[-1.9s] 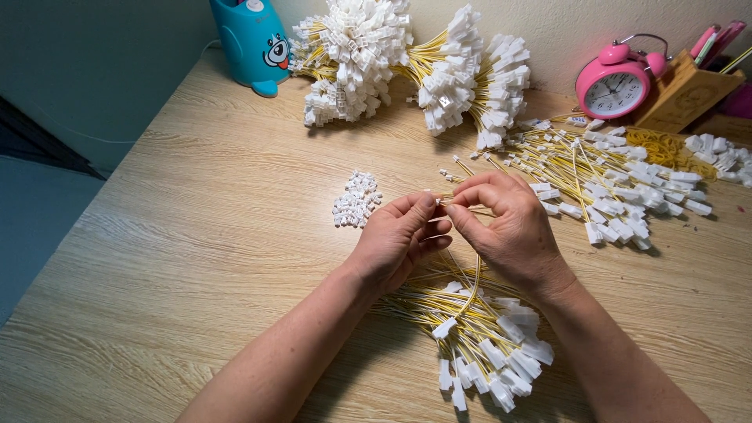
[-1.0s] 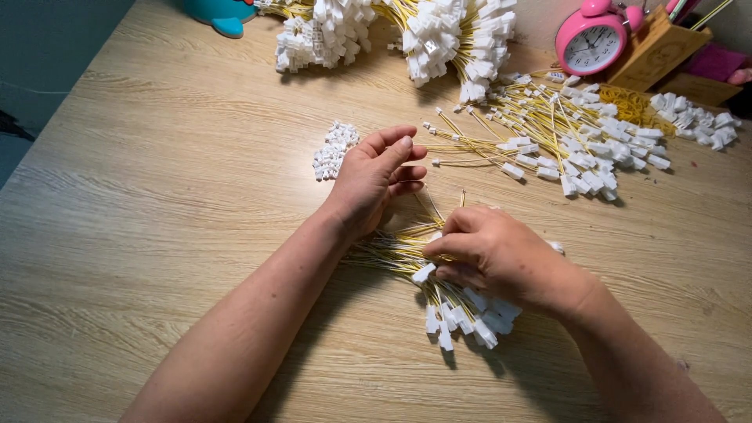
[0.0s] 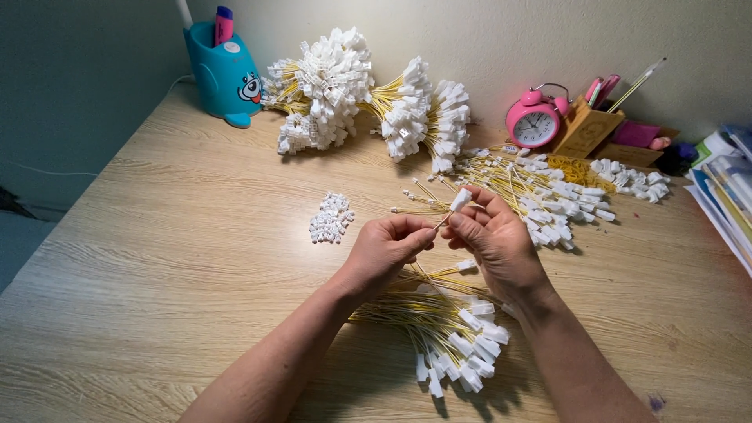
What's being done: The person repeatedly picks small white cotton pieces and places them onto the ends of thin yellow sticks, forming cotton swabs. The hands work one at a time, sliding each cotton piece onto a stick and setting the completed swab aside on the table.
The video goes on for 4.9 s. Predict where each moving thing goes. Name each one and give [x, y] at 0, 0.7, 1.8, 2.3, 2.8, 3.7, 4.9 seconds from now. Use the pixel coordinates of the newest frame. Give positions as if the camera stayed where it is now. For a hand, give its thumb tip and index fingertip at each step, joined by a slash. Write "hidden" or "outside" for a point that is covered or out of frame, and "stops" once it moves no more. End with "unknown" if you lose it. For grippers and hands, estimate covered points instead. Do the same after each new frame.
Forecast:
yellow wire with white connector: [439, 224] [453, 214] [450, 239] stops
left hand: [434, 233]/[435, 225] [416, 226]/[417, 223] [425, 233]/[419, 231] [424, 229]/[420, 230] [421, 222]/[417, 215] [412, 219]/[415, 221] [351, 216]/[354, 212]
right hand: [452, 216]/[463, 193] [505, 193]/[498, 196] [430, 231]/[426, 235] [435, 224]/[430, 231] [433, 225]/[432, 235] [434, 230]/[432, 234] [439, 234]/[437, 236]

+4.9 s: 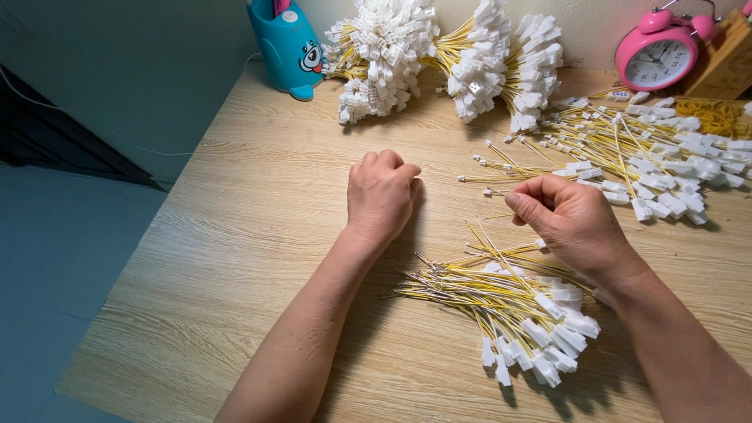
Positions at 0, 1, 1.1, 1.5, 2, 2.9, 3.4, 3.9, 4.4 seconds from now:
small white plastic cap: hidden hidden [460, 179] [468, 183] [468, 186] [477, 189] [481, 191] [485, 194] [489, 195]
left hand: [412, 181]/[415, 177] [445, 180]/[445, 178] [456, 176]/[458, 172] [462, 177]/[467, 175] [462, 175]/[472, 180] [470, 179]/[477, 188] [473, 183]/[479, 191] [479, 184]/[481, 198] [484, 184]/[484, 197]

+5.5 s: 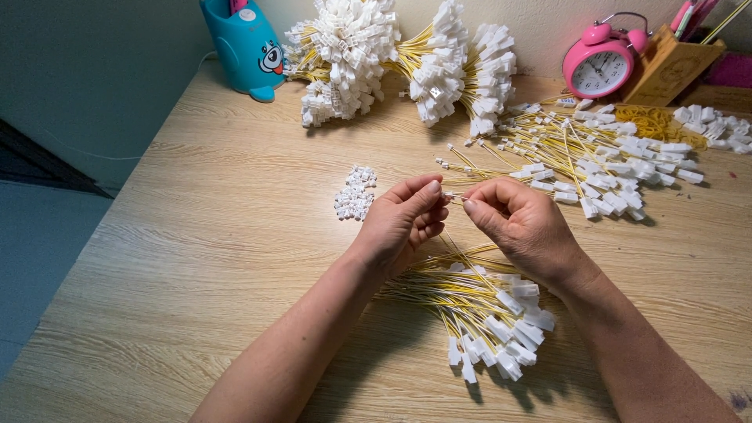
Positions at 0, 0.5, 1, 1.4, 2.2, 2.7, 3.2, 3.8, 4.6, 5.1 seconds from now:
yellow wire with white connector: [479, 206] [480, 199] [476, 201] [475, 202] [479, 202] [479, 202] [481, 196] [485, 212] [494, 201] [494, 201]
yellow wire with white connector: hidden hidden hidden hidden hidden hidden hidden hidden [469, 257] [503, 229]
left hand: [436, 183]/[440, 180] [435, 184]/[436, 181] [436, 185]/[436, 180] [438, 186]/[440, 181] [444, 192]/[442, 182] [443, 188]/[441, 178] [437, 187]/[433, 173] [450, 195]/[445, 177] [437, 192]/[439, 173] [467, 264]/[454, 261]
right hand: [467, 204]/[467, 210] [472, 193]/[472, 201] [468, 193]/[474, 214] [468, 200]/[475, 217] [465, 201]/[471, 212] [463, 203]/[468, 212] [467, 199]/[477, 180] [460, 214]/[462, 213] [501, 218]/[492, 208] [537, 222]/[537, 213]

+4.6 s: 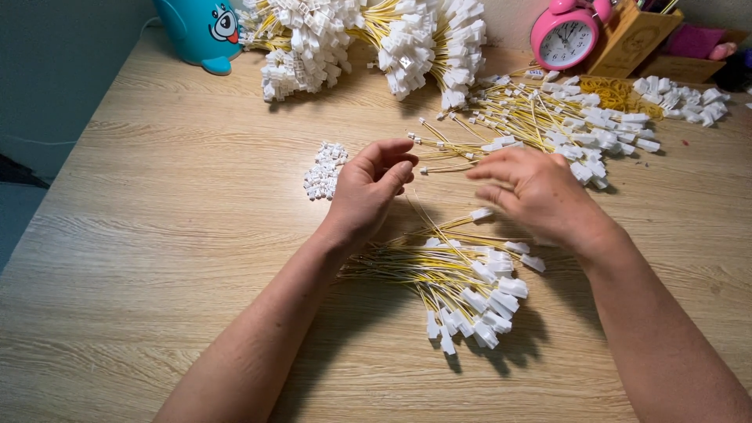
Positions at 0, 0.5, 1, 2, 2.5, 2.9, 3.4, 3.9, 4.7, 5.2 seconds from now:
yellow wire with white connector: [444, 228] [477, 198] [488, 155] [457, 164] [453, 173] [453, 174] [456, 182] [458, 180] [486, 134] [477, 159]
pile of small white plastic caps: [324, 172] [324, 172] [324, 172] [324, 172] [324, 172] [324, 172] [324, 172] [337, 169] [373, 189] [377, 193]
left hand: [411, 164]/[412, 143] [443, 235]/[429, 234] [436, 169]/[436, 148] [409, 154]/[410, 158] [421, 160]/[424, 155] [424, 162]/[423, 162] [331, 142]/[332, 127] [383, 172]/[351, 139] [367, 170]/[379, 158] [370, 153]/[382, 143]
right hand: [475, 187]/[466, 178] [510, 191]/[510, 182] [541, 168]/[535, 155] [502, 177]/[501, 165] [424, 167]/[423, 169] [433, 161]/[431, 166] [443, 170]/[441, 169] [442, 166]/[440, 168] [480, 125]/[477, 131] [463, 147]/[460, 154]

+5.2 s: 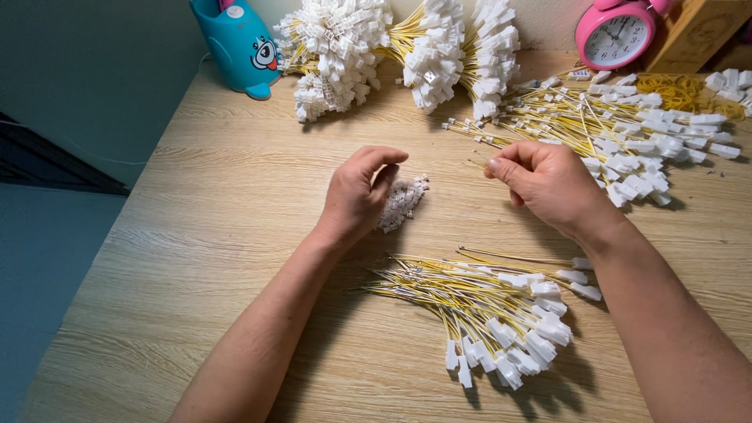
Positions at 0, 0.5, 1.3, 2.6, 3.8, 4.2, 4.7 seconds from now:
yellow wire with white connector: [503, 172] [502, 176] [509, 162] [518, 163] [526, 166] [517, 162] [519, 160]
small white plastic cap: hidden hidden [468, 149] [475, 155] [487, 158] [479, 154] [479, 154]
left hand: [395, 167]/[406, 158] [427, 179]/[432, 176] [460, 150]/[461, 135] [466, 156]/[468, 144] [476, 161]/[473, 146] [464, 153]/[467, 140] [466, 151]/[468, 139]

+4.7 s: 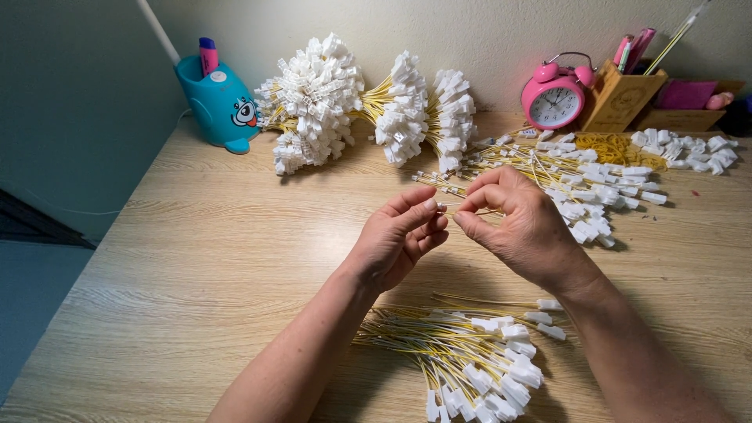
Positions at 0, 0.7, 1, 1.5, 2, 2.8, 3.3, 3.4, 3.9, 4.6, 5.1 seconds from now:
yellow wire with white connector: [495, 302] [495, 302] [495, 302] [495, 302] [495, 302] [495, 302] [495, 302] [495, 302] [503, 309] [505, 219] [488, 237]
small white plastic cap: [442, 208] [440, 207] [441, 207] [445, 211] [446, 211] [445, 211] [456, 206] [457, 213] [457, 213] hidden hidden
left hand: [432, 202]/[433, 191] [431, 203]/[432, 193] [431, 203]/[434, 194] [434, 207]/[434, 194] [434, 208]/[435, 195] [436, 209]/[434, 192] [422, 197]/[419, 182] [424, 200]/[422, 184] [433, 203]/[433, 189] [434, 191]/[424, 181] [476, 221]/[472, 230]
right hand: [456, 217]/[462, 214] [460, 211]/[467, 214] [461, 213]/[467, 216] [463, 214]/[468, 217] [458, 214]/[465, 220] [458, 215]/[463, 217] [491, 215]/[490, 203] [495, 231]/[495, 220] [561, 317]/[553, 301] [542, 242]/[538, 229] [497, 241]/[496, 229]

